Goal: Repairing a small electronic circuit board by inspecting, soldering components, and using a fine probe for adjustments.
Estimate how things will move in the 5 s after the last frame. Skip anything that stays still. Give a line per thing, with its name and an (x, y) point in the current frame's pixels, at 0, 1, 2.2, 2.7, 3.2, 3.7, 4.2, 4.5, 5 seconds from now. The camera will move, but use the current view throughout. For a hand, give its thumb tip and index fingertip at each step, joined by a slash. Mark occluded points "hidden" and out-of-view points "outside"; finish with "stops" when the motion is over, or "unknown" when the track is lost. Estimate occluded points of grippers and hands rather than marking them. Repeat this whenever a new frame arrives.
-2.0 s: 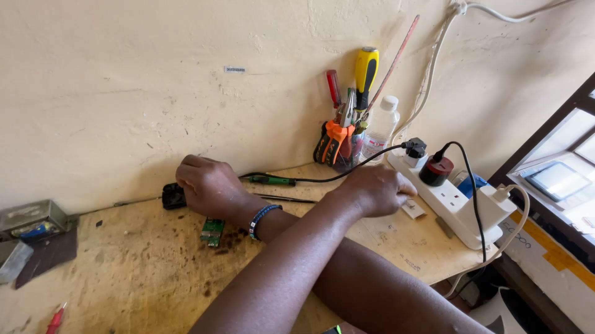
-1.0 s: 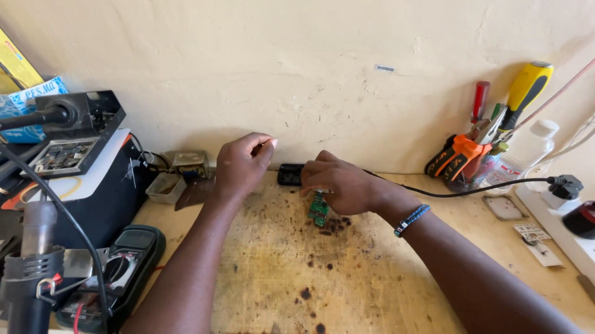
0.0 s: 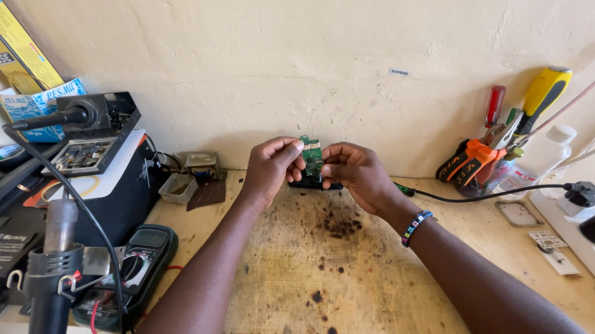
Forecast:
small green circuit board: (311, 158) (316, 163) (317, 164) (321, 168) (320, 167) (318, 167) (321, 166) (320, 167) (316, 162)
left hand: (300, 144)/(306, 144) (307, 152)/(311, 150) (307, 156)/(312, 150) (314, 162)/(317, 154) (313, 159)/(316, 153) (308, 156)/(312, 154) (311, 162)/(314, 151) (310, 161)/(312, 150) (308, 157)/(309, 148)

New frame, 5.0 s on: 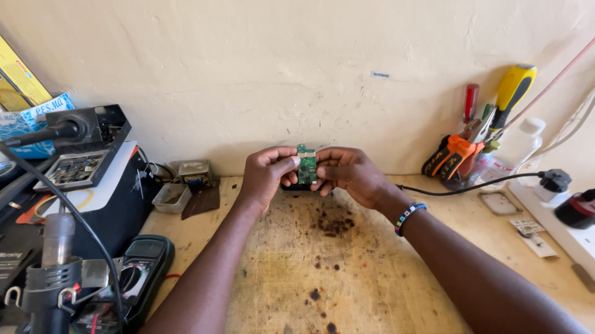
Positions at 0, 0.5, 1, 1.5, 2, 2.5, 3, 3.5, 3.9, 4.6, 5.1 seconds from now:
right hand: (317, 171)/(309, 164) (318, 171)/(311, 163) (318, 168)/(311, 149) (320, 154)/(319, 156) (319, 159)/(318, 163) stops

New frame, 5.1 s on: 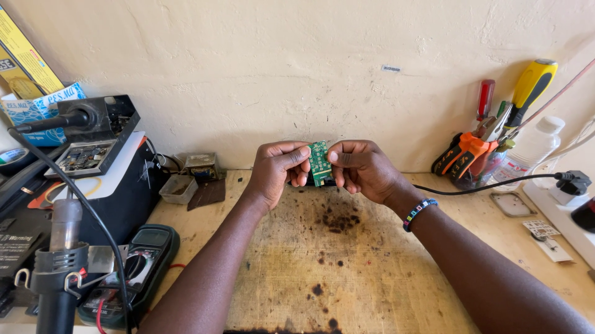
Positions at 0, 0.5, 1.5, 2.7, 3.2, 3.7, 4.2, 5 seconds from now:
small green circuit board: (320, 162) (320, 162) (317, 159) (311, 145) (314, 149) (312, 152) (311, 155) (293, 155)
black corded soldering iron: (56, 122) (56, 122) (56, 122) (56, 122) (56, 122) (56, 122) (50, 118) (368, 126)
left hand: (309, 149)/(315, 144) (310, 150)/(315, 144) (319, 158)/(320, 148) (316, 150)/(307, 130) (311, 143)/(307, 131) (305, 151)/(305, 152) (321, 168)/(316, 148) (297, 159)/(295, 144)
right hand: (330, 156)/(326, 161) (329, 157)/(327, 161) (325, 158)/(323, 167) (330, 154)/(327, 155) (326, 165)/(324, 164) (208, 130)/(207, 122) (42, 128)/(38, 115) (386, 114)/(369, 120)

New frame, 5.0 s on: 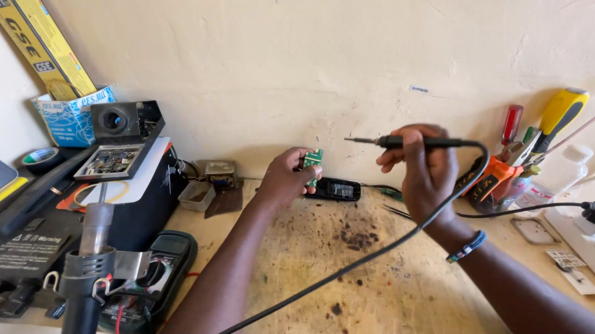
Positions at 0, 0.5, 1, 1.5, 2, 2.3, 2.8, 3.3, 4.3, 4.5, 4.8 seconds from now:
black corded soldering iron: (395, 142) (366, 181) (362, 192) stops
left hand: (317, 170)/(314, 155) (318, 179)/(318, 167) (310, 175)/(311, 166) (314, 177)/(319, 172) stops
right hand: (414, 131)/(396, 136) (359, 181)/(369, 171) (354, 187)/(353, 182) (349, 190)/(354, 185) (348, 193)/(349, 187) stops

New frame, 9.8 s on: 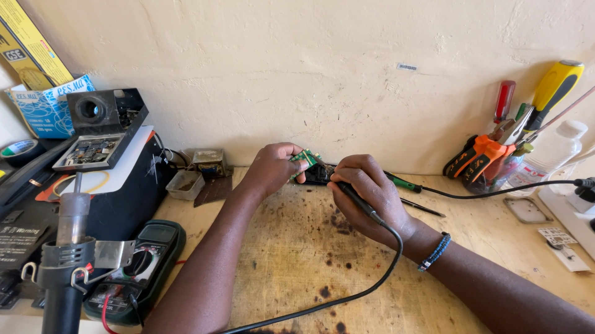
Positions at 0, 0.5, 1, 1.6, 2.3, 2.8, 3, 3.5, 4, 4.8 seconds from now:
small green circuit board: (302, 161) (302, 162) (302, 161) (301, 161) (301, 161) (301, 160) (300, 160) (300, 160) (300, 159) (225, 110)
black corded soldering iron: (342, 185) (341, 185) (341, 185) (341, 186) (342, 186) (342, 186) (343, 186) (343, 187) (344, 187) (254, 160)
left hand: (307, 167)/(312, 165) (306, 166)/(311, 164) (305, 166)/(310, 164) (306, 166)/(310, 164) (306, 165)/(310, 164) (305, 165)/(309, 164) (305, 164)/(309, 164) (305, 166)/(308, 164) (304, 164)/(309, 162) (232, 114)/(235, 107)
right hand: (331, 181)/(329, 176) (331, 182)/(328, 177) (331, 182)/(328, 177) (331, 184)/(327, 178) (331, 183)/(327, 179) (332, 184)/(327, 180) (332, 184)/(326, 180) (332, 185)/(328, 182) (333, 184)/(329, 182) (245, 160)/(248, 153)

